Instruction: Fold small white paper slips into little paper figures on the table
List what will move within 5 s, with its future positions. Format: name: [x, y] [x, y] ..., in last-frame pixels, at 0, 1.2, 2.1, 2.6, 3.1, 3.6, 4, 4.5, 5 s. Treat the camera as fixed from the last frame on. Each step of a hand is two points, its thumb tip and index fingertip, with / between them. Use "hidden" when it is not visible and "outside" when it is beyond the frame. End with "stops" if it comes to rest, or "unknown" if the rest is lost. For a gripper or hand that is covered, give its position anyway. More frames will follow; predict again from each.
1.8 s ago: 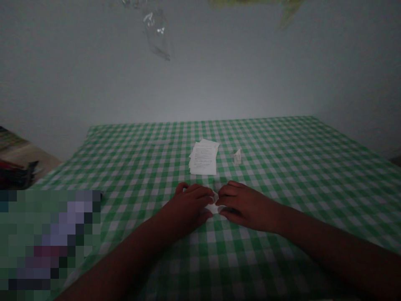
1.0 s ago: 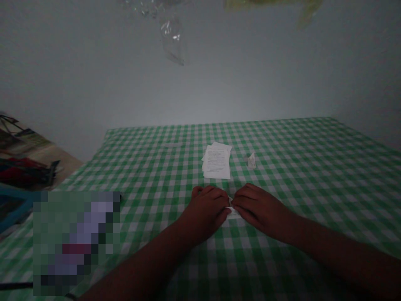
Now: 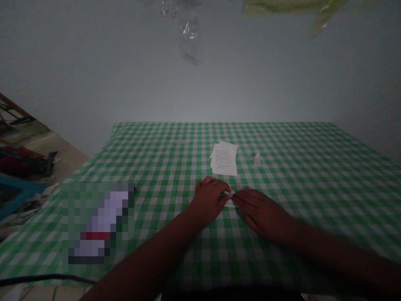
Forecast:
small folded white paper slip: [230, 198] [233, 197] [229, 199] [232, 199] [230, 198] [230, 198] [234, 200] [237, 216] [241, 213]
left hand: [228, 196]/[231, 192] [227, 198]/[231, 200] [217, 201]/[233, 198] [224, 200]/[231, 196] [225, 199]/[232, 188] [222, 199]/[230, 190] [226, 201]/[233, 194] [232, 211]/[236, 211] [231, 209]/[238, 212]
right hand: [242, 212]/[228, 201] [242, 218]/[230, 196] [244, 218]/[231, 198] [243, 218]/[232, 198] [243, 218]/[233, 200] [249, 211]/[242, 200] [253, 203]/[246, 198] [244, 208]/[237, 205] [245, 203]/[243, 195]

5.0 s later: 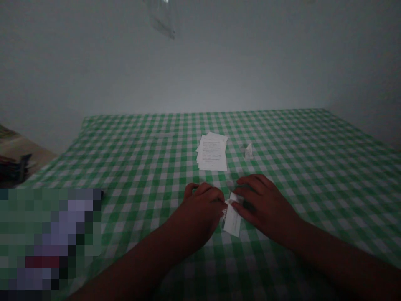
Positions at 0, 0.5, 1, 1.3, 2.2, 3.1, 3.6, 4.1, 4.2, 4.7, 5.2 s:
left hand: [220, 211]/[228, 213] [221, 210]/[228, 211] [223, 212]/[228, 210] [231, 220]/[228, 209] [232, 229]/[228, 209] [230, 230]/[228, 211] [230, 230]/[228, 209] [229, 228]/[229, 205] [228, 227]/[227, 201] [228, 227]/[228, 200] [228, 219]/[230, 199]
right hand: [235, 203]/[233, 193] [235, 210]/[233, 196] [230, 225]/[227, 203] [232, 224]/[228, 205] [238, 192]/[239, 189] [235, 203]/[238, 192] [238, 189]/[237, 185] [239, 197]/[239, 191] [240, 197]/[240, 191] [239, 198]/[241, 194] [239, 203]/[239, 194]

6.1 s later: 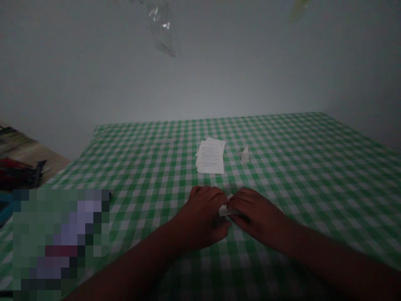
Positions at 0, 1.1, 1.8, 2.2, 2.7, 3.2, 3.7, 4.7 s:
small folded white paper slip: [228, 207] [230, 207] [229, 202] [225, 196] [219, 199] [220, 202] [219, 201] [222, 198]
left hand: [225, 226]/[229, 209] [223, 218]/[220, 213] [222, 204]/[225, 203] [219, 200]/[226, 198] [210, 198]/[223, 199] [205, 201]/[223, 201] [207, 202]/[224, 200] [216, 209]/[219, 201]
right hand: [230, 215]/[229, 216] [247, 209]/[245, 214] [236, 203]/[235, 204] [236, 213]/[224, 206] [227, 228]/[216, 204] [224, 241]/[214, 208] [223, 239]/[214, 209] [229, 228]/[219, 206]

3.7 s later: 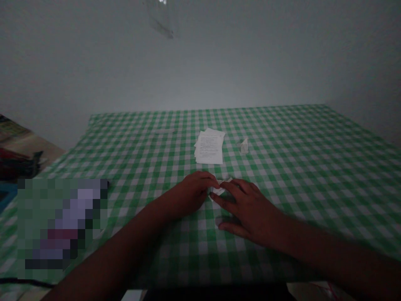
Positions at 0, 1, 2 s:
left hand: [205, 191]/[222, 188] [214, 197]/[217, 190] [215, 197]/[217, 192]
right hand: [220, 225]/[211, 198] [226, 215]/[217, 195] [247, 182]/[240, 173]

